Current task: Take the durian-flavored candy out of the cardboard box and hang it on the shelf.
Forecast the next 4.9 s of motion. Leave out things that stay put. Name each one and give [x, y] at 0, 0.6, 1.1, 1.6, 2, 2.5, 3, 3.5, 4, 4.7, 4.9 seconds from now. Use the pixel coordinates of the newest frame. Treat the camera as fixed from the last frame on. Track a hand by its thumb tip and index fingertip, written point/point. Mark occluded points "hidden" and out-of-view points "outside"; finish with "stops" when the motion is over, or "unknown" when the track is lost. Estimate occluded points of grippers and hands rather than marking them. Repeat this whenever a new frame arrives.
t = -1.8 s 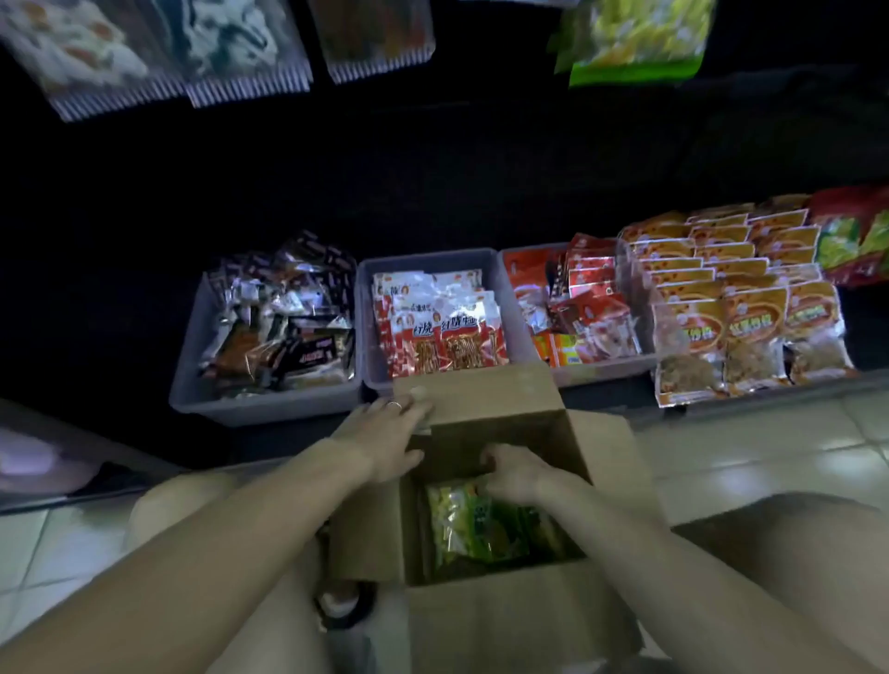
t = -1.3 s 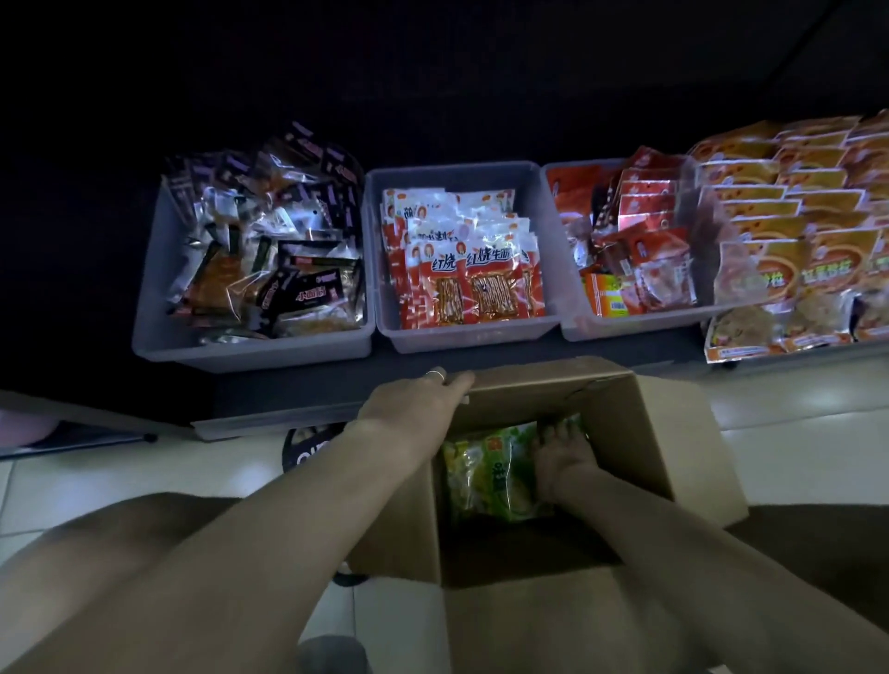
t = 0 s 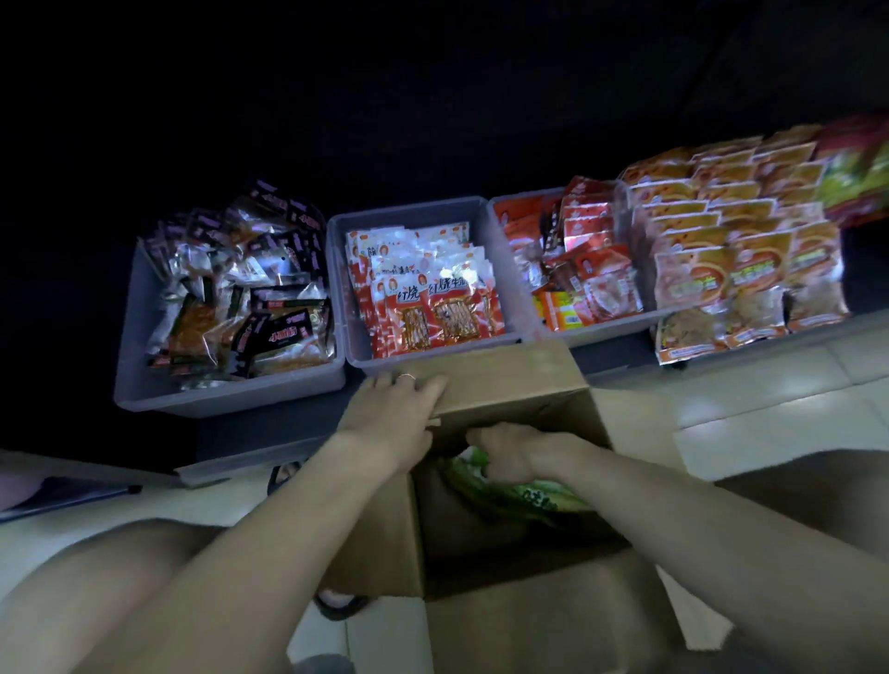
open cardboard box: [511, 503] [447, 397] stops
green durian candy bag: [517, 489] [645, 518] [742, 419] outside outside outside outside outside outside outside outside
left hand: [429, 426]/[443, 372] [625, 445]/[643, 382] [705, 328]/[728, 304] [860, 168]/[840, 132] outside outside outside outside outside outside outside
right hand: [489, 463]/[466, 443] [651, 425]/[595, 416] unknown

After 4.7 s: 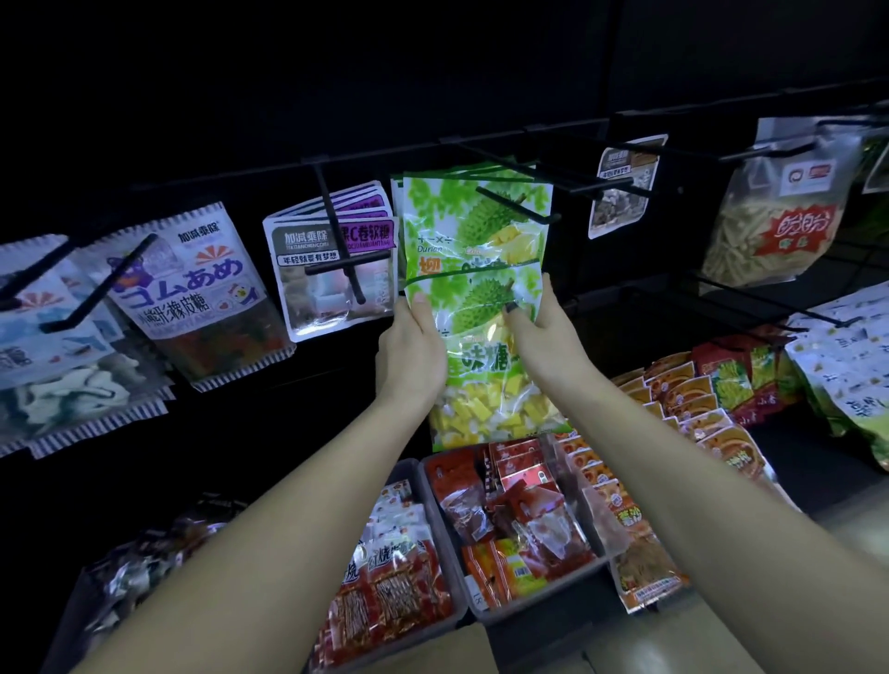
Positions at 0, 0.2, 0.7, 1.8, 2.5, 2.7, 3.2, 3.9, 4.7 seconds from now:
green durian candy bag: [486, 357] [484, 365] [503, 415] [561, 332] [515, 292] [496, 279] stops
left hand: [413, 294]/[408, 298] [415, 298]/[402, 295] [443, 354]/[421, 359] [484, 253]/[469, 290] [450, 247]/[446, 276] [438, 242]/[431, 262] [467, 295]/[409, 302] [390, 314]/[367, 333] [305, 286]/[282, 212]
right hand: [514, 308]/[544, 267] [521, 317]/[530, 275] [543, 362]/[523, 346] [607, 264]/[593, 260] [555, 233]/[546, 246] [533, 223]/[531, 239] [524, 249]/[531, 255] [528, 299]/[547, 289] [349, 308]/[364, 267]

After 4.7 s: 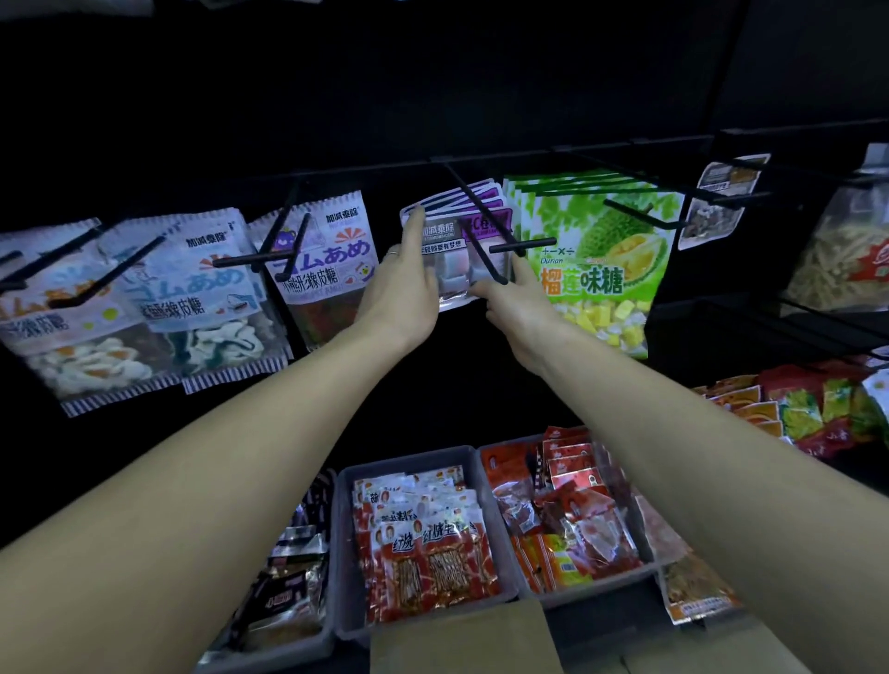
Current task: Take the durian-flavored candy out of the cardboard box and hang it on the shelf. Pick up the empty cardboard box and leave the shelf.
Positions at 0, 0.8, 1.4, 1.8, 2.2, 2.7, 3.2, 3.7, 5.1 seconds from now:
open cardboard box: [465, 643] [465, 643] [465, 643] [465, 643] outside outside outside outside hidden
left hand: [426, 269]/[413, 203] [416, 245]/[409, 184] [412, 288]/[401, 199] [396, 546]/[380, 475] outside outside outside outside unknown
right hand: [465, 291]/[473, 257] [462, 261]/[494, 234] [464, 311]/[499, 297] [500, 573]/[520, 521] outside outside outside outside unknown

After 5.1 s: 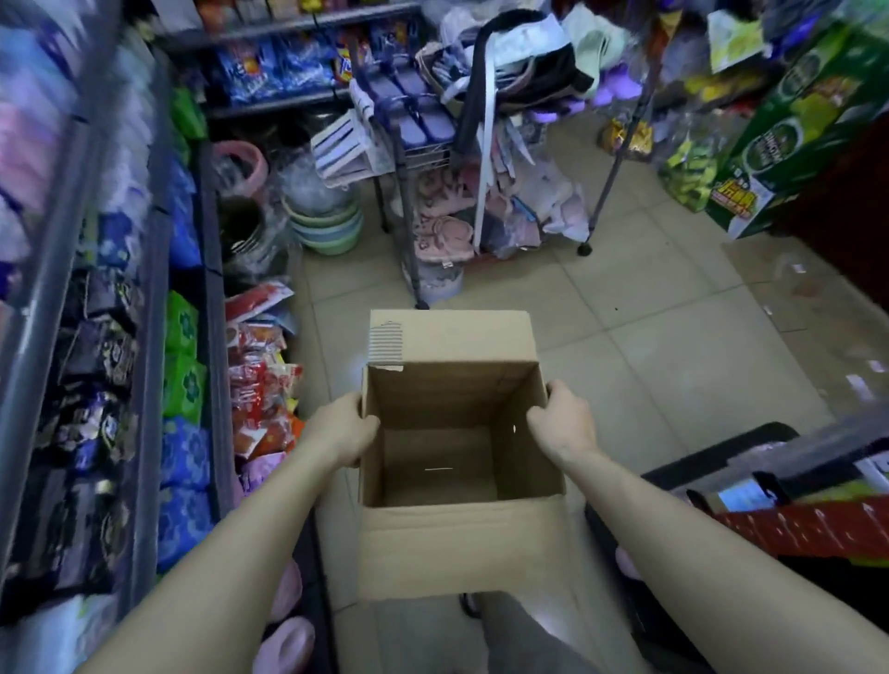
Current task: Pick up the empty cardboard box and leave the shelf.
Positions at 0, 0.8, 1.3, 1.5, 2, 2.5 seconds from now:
open cardboard box: [458, 442] [544, 199] [611, 158] [628, 166] [612, 216] [589, 233]
left hand: [371, 415]/[369, 414] [489, 186]/[492, 188] [561, 152]/[562, 154] [578, 165]/[578, 170] [577, 225]/[568, 234] [560, 241]/[553, 245]
right hand: [540, 414]/[538, 405] [603, 209]/[608, 208] [656, 168]/[657, 170] [665, 171]/[662, 173] [639, 207]/[637, 207] [610, 225]/[610, 228]

